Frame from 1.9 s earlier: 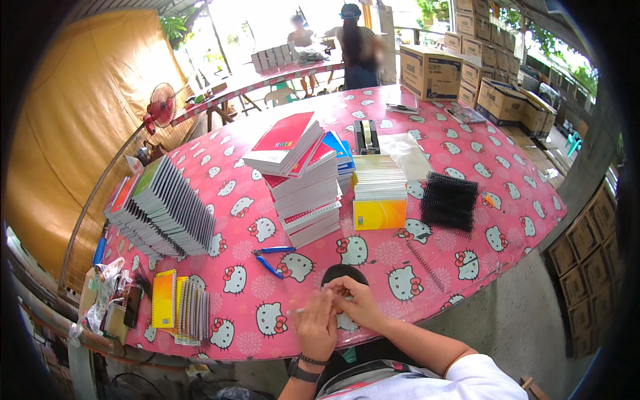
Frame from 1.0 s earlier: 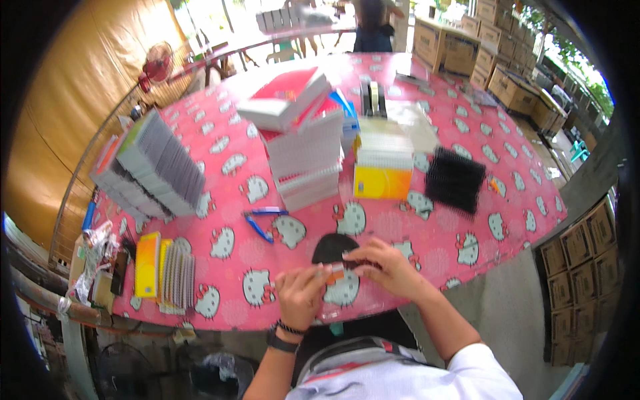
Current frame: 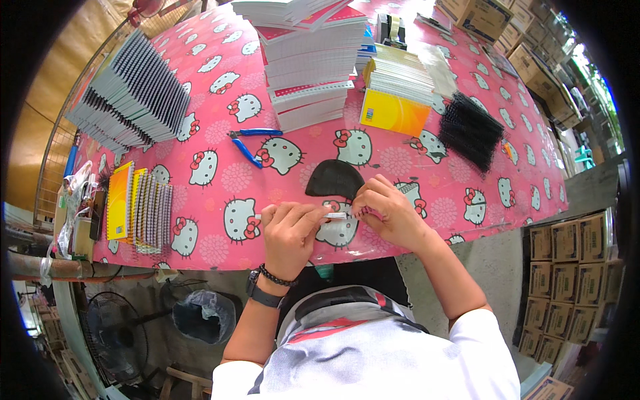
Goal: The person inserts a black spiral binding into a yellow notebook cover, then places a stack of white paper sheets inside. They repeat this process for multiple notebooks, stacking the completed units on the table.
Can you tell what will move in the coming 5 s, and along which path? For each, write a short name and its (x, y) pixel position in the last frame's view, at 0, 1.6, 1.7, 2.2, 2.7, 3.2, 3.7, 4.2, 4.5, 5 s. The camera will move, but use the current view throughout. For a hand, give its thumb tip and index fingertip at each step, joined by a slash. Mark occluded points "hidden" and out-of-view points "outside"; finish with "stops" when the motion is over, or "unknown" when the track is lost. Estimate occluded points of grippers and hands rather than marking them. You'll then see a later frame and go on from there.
small yellow notebook: (310, 216) (297, 220) (297, 218) (291, 220) (284, 218) (304, 217) (312, 221) (307, 217) (304, 215) (311, 218)
black spiral coil: (368, 211) (371, 234) (370, 234) (373, 233) (360, 243) (369, 246) (361, 241) (362, 233) (357, 230) (327, 220)
black rubber pad: (334, 179) (331, 179) (331, 180) (331, 194) (345, 189) (367, 203) (358, 221) (353, 214) (328, 214) (308, 191)
left hand: (319, 219)/(326, 207) (346, 231)/(342, 217) (348, 231)/(344, 216) (337, 236)/(335, 225) (336, 244)/(334, 232) (335, 235)/(325, 222) (333, 232)/(322, 202) (306, 224)/(284, 203) stops
right hand: (361, 217)/(355, 208) (342, 193)/(328, 175) (338, 197)/(322, 180) (350, 224)/(309, 189) (347, 217)/(337, 171) (388, 219)/(364, 204) (371, 225)/(352, 214) (362, 226)/(342, 210) (338, 217)/(329, 202) (315, 213)/(309, 196)

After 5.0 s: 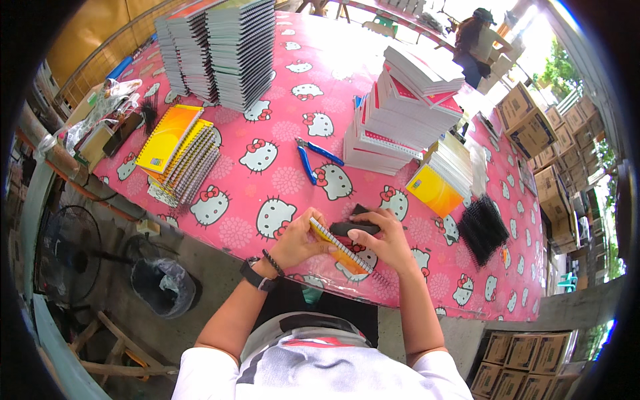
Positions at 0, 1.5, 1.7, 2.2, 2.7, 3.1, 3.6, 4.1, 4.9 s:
small yellow notebook: (338, 247) (351, 251) (339, 242) (174, 135) (177, 123) (174, 134) stops
black spiral coil: (352, 255) (351, 240) (337, 230) (237, 168) (184, 135) (187, 141) stops
black rubber pad: (355, 224) (371, 216) stops
small yellow notebook: hidden hidden hidden hidden (441, 179) (444, 189) (345, 250) (361, 262) (350, 255)
yellow notebook cover: (434, 191) (434, 191) (434, 191) (434, 191) (434, 191) (446, 189) (345, 252) (349, 259) (359, 255)
left hand: (333, 248)/(322, 226) (355, 243)/(351, 233) (336, 230)/(331, 218) (204, 97)/(200, 89) (184, 144)/(170, 95) (271, 166)/(247, 109) (331, 237)/(339, 224) (337, 243)/(353, 234) (333, 239)/(346, 224)
right hand: (356, 244)/(349, 228) (354, 245)/(368, 233) (341, 249)/(356, 217) (380, 252)/(385, 230) (446, 194)/(454, 182) (455, 199)/(462, 193) (394, 272)/(385, 240) (399, 259)/(379, 233) (380, 250)/(377, 222)

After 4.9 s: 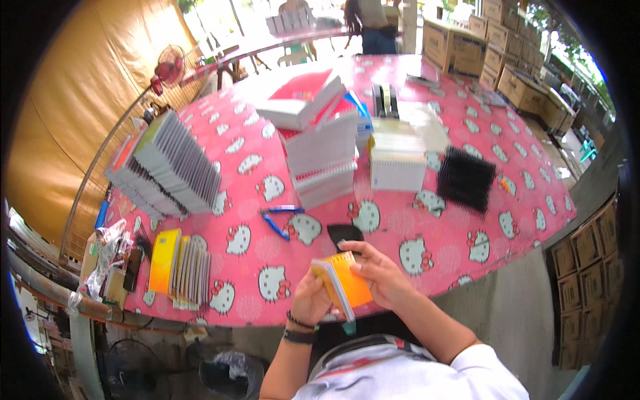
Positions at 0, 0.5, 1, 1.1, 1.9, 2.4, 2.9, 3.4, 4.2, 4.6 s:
small yellow notebook: (338, 283) (341, 276) (340, 284) (340, 293) (321, 285) (320, 281) (329, 288) (330, 287) (319, 284) (323, 282)
yellow notebook cover: (348, 278) (343, 264) (340, 274) (342, 274) (388, 178) stops
black spiral coil: hidden hidden hidden hidden hidden hidden hidden (455, 204) (440, 201) (376, 270)
left hand: (320, 277)/(326, 259) (329, 286)/(319, 272) (326, 290)/(320, 277) (327, 295)/(323, 285) (321, 287)/(307, 276) (300, 280)/(294, 269) (338, 294)/(351, 281) (340, 293)/(351, 282) (346, 284)/(344, 274) (345, 284)/(343, 276)
right hand: (353, 268)/(343, 246) (358, 260)/(352, 249) (359, 263)/(355, 255) (366, 256)/(362, 248) (344, 272)/(342, 264) (339, 266)/(337, 259) (434, 204)/(433, 198) (445, 211)/(447, 197) (440, 213)/(431, 196) (372, 279)/(362, 270)

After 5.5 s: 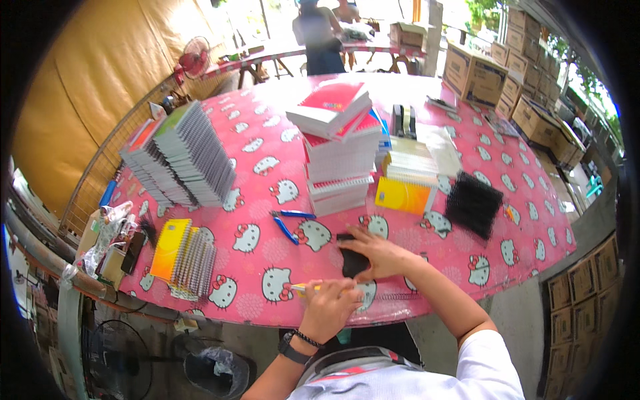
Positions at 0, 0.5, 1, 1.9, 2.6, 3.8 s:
black rubber pad: (352, 257) (368, 262) (364, 285) (350, 292) (338, 284) (385, 251)
black spiral coil: (388, 297) (374, 307) (373, 308) (375, 309) (366, 303) (335, 281)
left hand: (361, 304)/(357, 295) (351, 305)/(343, 295) (347, 306)/(337, 294) (331, 299)/(312, 285) (330, 297)/(312, 285) (330, 287)/(319, 277)
right hand: (358, 279)/(343, 244) (373, 278)/(364, 256) (371, 305)/(358, 290) (358, 297)/(347, 281) (343, 289)/(335, 282) (344, 289)/(345, 273)

